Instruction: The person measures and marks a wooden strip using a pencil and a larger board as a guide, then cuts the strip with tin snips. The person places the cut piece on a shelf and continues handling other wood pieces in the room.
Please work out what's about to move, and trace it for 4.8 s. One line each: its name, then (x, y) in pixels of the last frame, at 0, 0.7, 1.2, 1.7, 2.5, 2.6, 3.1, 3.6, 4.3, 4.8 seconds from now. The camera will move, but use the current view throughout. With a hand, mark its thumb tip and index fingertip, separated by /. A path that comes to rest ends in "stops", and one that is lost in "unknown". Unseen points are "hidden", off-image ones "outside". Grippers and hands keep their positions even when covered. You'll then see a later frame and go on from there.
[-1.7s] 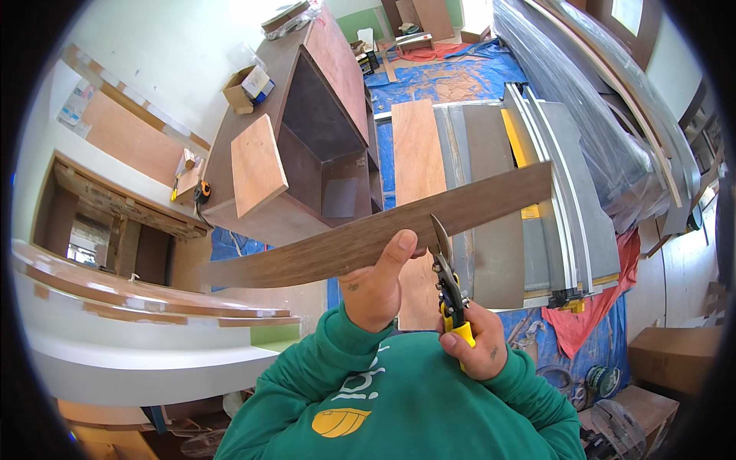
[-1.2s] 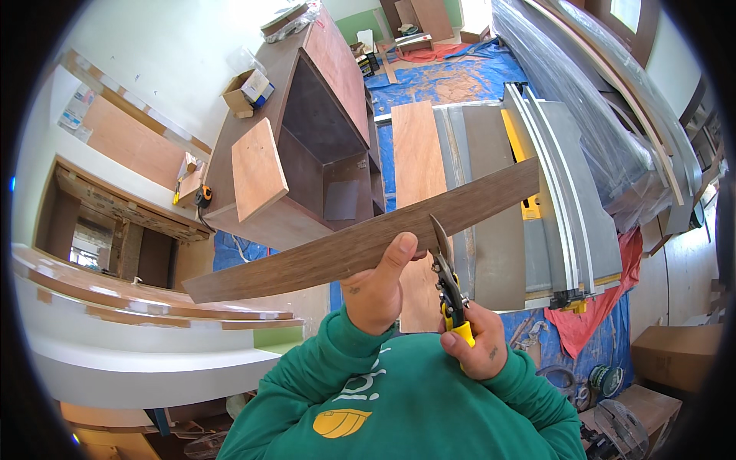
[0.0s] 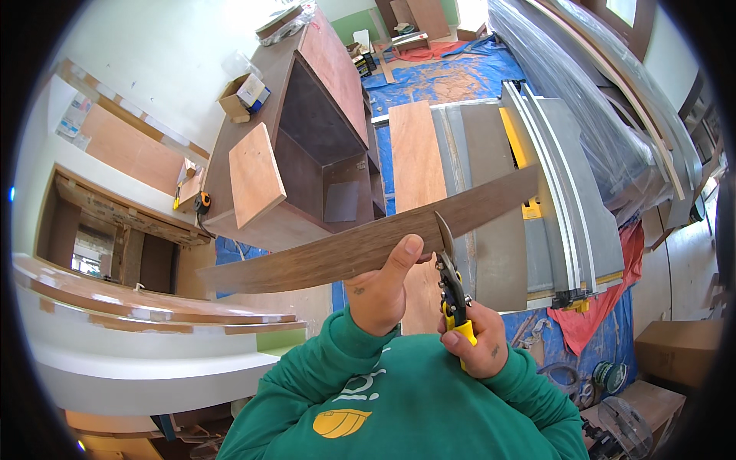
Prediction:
long dark wood-grain strip: (365, 248) (367, 249) (370, 247) (355, 249) (366, 223) (363, 225) (181, 115) (137, 35) (380, 246) (425, 167)
yellow-handled tin snips: (453, 294) (453, 293) (454, 291) (456, 289) (501, 263) (499, 260) (487, 236) (486, 235) (491, 241) (491, 241)
left hand: (412, 242)/(407, 230) (416, 244)/(413, 232) (418, 243)/(415, 231) (422, 237)/(420, 229) (424, 203)/(438, 206) (411, 201)/(433, 201) outside unknown
right hand: (443, 336)/(450, 330) (442, 334)/(446, 328) (443, 332)/(448, 326) (446, 327)/(451, 321) (483, 290)/(506, 273) (483, 288)/(516, 261) (479, 268)/(515, 226) (477, 259)/(514, 220) (445, 119)/(435, 133) (474, 95)/(455, 94)

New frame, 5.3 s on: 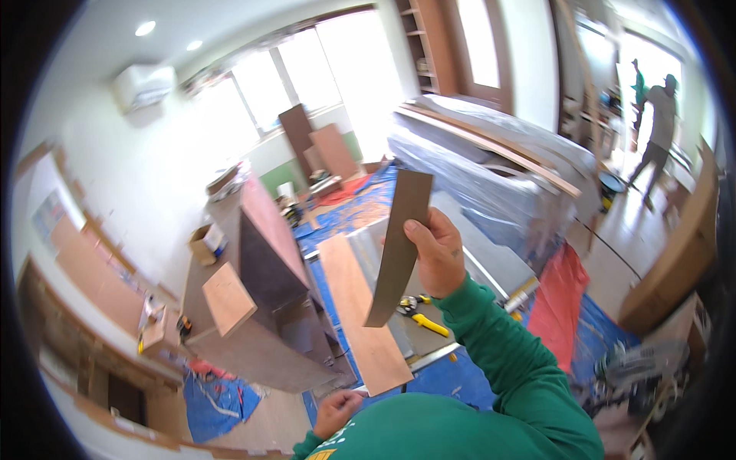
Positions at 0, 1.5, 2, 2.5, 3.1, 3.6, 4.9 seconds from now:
long dark wood-grain strip: (399, 247) (599, 387) (587, 327) (590, 246) (644, 197) (652, 181) (636, 131)
left hand: (353, 398)/(360, 393) (607, 370)/(607, 357) (588, 290)/(586, 277) (568, 223)/(566, 218) (602, 231)/(601, 237) (621, 212)/(621, 216) (636, 133)/(635, 133)
right hand: (406, 221)/(400, 215) (581, 400)/(591, 386) (584, 346)/(581, 353) (593, 251)/(588, 257) (645, 195)/(644, 194) (654, 180)/(652, 180) (642, 140)/(641, 141)

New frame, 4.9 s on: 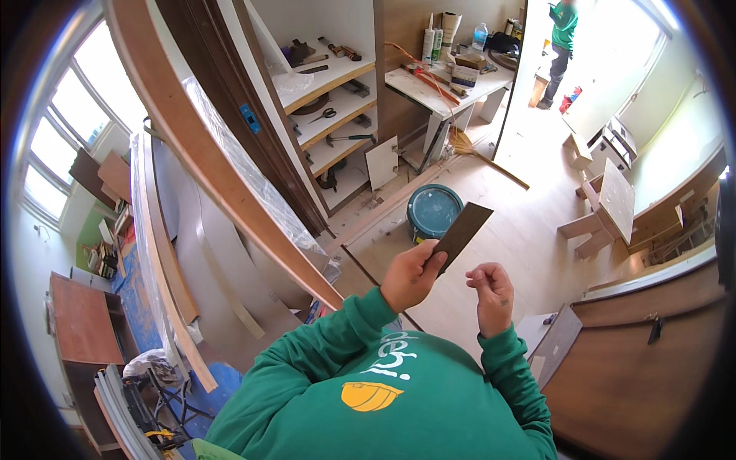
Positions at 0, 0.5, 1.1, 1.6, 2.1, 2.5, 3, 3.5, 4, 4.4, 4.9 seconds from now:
long dark wood-grain strip: (453, 242) (447, 147) (362, 113) (334, 105) (335, 98) (334, 96) stops
left hand: (443, 257)/(445, 250) (429, 162)/(432, 158) (336, 130)/(336, 126) (305, 124)/(303, 122) (302, 119)/(302, 116) (299, 117)/(298, 115) (304, 111)/(302, 111) (304, 110)/(302, 110) (302, 109)/(301, 108) (300, 110)/(299, 110) (296, 112)/(294, 111)
right hand: (474, 269)/(471, 268) (439, 148)/(439, 152) (389, 87)/(387, 97) (356, 80)/(362, 91) (355, 77)/(363, 85) (358, 74)/(360, 82) (360, 74)/(361, 85) (363, 73)/(358, 85) (364, 73)/(360, 86) (367, 72)/(362, 87) (366, 78)/(361, 80)

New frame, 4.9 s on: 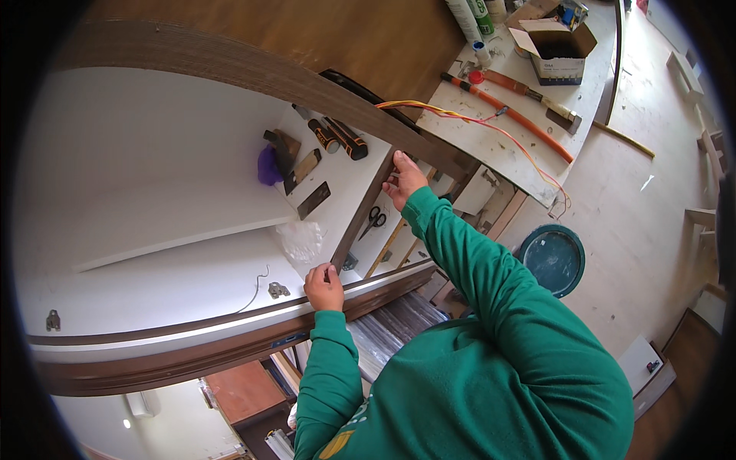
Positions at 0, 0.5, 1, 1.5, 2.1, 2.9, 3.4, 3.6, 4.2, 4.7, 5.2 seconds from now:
long dark wood-grain strip: (362, 210) (363, 212) (367, 222) (372, 214) (374, 210) (433, 259) (405, 309) (405, 317) (382, 378) (419, 449) outside
left hand: (332, 269)/(330, 267) (333, 269)/(331, 266) (354, 282)/(355, 278) (327, 268)/(346, 260) (329, 262)/(347, 257) (393, 320)/(408, 320) (400, 300)/(398, 278) (402, 309)/(406, 291) (369, 379)/(388, 361) (407, 444)/(399, 435) outside
right hand: (397, 151)/(391, 151) (400, 149)/(394, 153) (415, 136)/(411, 142) (422, 121)/(414, 127) (424, 115)/(417, 120) (438, 218)/(445, 219) (388, 291)/(382, 295) (389, 298)/(384, 299) (488, 274)/(496, 267) (565, 276)/(569, 269) (541, 279)/(544, 270)

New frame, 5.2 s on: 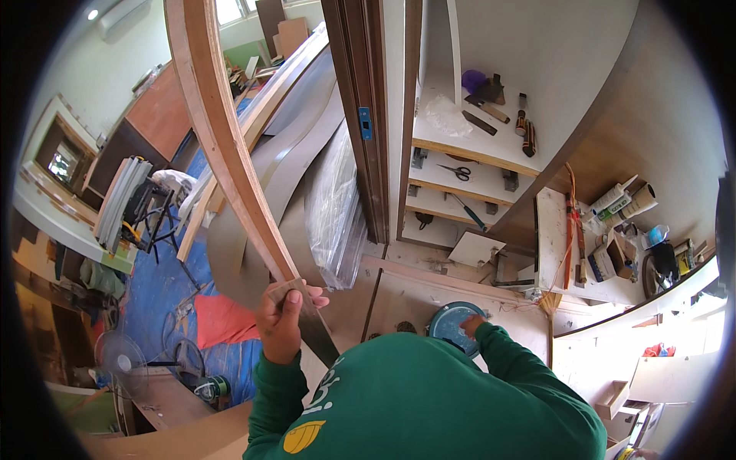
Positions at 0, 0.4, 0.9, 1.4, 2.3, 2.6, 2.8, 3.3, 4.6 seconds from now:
long dark wood-grain strip: (311, 325) (327, 316) (348, 317) (323, 269) (337, 330) (292, 386) (251, 415) (169, 422) (109, 318)
left hand: (296, 295)/(302, 284) (327, 288)/(324, 282) (333, 284)/(339, 282) (349, 264)/(346, 259) (351, 325)/(343, 318) (300, 359)/(269, 349) (256, 374)/(218, 374) (159, 383)/(137, 383) (97, 319)/(97, 316)
right hand: (456, 327)/(461, 327) (465, 327)/(466, 328) (466, 321)/(466, 321) (474, 318)/(479, 324) (448, 311)/(447, 309) (386, 321)/(388, 319) (370, 333)/(373, 330) (310, 364)/(318, 356) (122, 323)/(122, 316)

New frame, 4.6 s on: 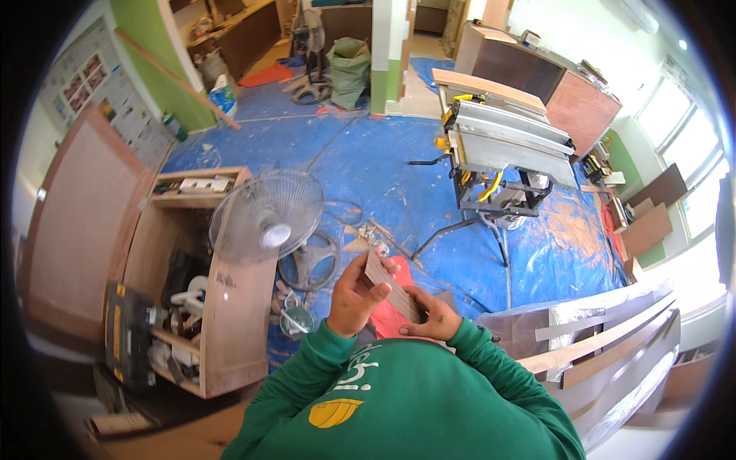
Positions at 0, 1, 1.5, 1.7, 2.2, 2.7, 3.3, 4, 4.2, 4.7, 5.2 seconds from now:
long dark wood-grain strip: (393, 291) (349, 106) (357, 90) (363, 90) (388, 62) (396, 42) (407, 32) (412, 27) (410, 22) (412, 28) (422, 28)
left hand: (387, 284)/(377, 246) (337, 95)/(341, 96) (363, 83)/(362, 88) (370, 86)/(368, 90) (392, 61)/(390, 67) (398, 44)/(400, 45) (395, 29)/(398, 31) (390, 29)/(395, 35) (396, 30)/(400, 41) (414, 30)/(419, 38) (424, 37)/(427, 42)
right hand: (401, 332)/(400, 297) (412, 137)/(408, 143) (434, 88)/(423, 94) (416, 72)/(409, 80) (408, 62)/(409, 65) (399, 42)/(399, 45) (415, 31)/(414, 36) (418, 27)/(415, 31) (416, 22)/(413, 26) (421, 30)/(415, 33) (428, 35)/(422, 39)

